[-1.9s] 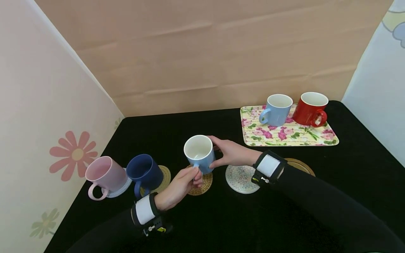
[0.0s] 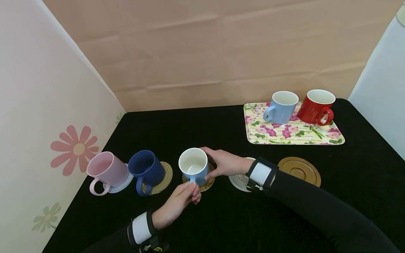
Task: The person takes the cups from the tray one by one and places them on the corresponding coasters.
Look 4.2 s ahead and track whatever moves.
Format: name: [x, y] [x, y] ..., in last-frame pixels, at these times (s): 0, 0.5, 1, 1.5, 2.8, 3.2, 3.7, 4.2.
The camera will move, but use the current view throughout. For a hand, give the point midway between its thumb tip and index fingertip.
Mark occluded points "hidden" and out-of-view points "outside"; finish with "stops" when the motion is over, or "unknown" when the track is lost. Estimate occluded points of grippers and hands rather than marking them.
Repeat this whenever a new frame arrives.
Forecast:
left hand: [198, 190] [198, 191] [196, 190] [180, 154] [248, 144] [250, 145] [254, 160] [247, 195]
right hand: [203, 166] [203, 166] [217, 164] [250, 148] [270, 107] [272, 110] [280, 117] [284, 120]

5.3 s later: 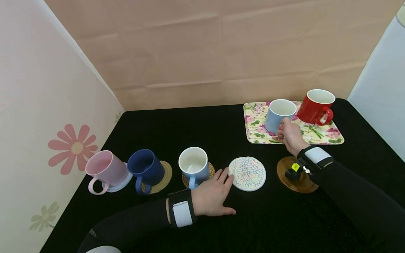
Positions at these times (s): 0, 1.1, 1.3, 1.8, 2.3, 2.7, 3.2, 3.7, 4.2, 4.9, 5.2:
light blue mug: [280, 116] [281, 116] [279, 118] [278, 123] [272, 137] [263, 151] [254, 158] [250, 162] stops
right hand: [289, 125] [290, 127] [290, 130] [291, 137] [286, 155] [280, 170] [268, 178] [264, 183] [261, 185] [256, 185] [253, 184]

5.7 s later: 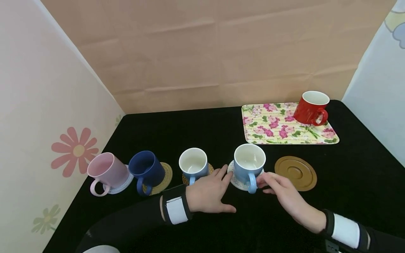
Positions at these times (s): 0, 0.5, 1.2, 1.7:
left hand: [238, 192] [238, 170] [258, 128] [268, 120]
right hand: [264, 178] [301, 145] [338, 106] [329, 106]

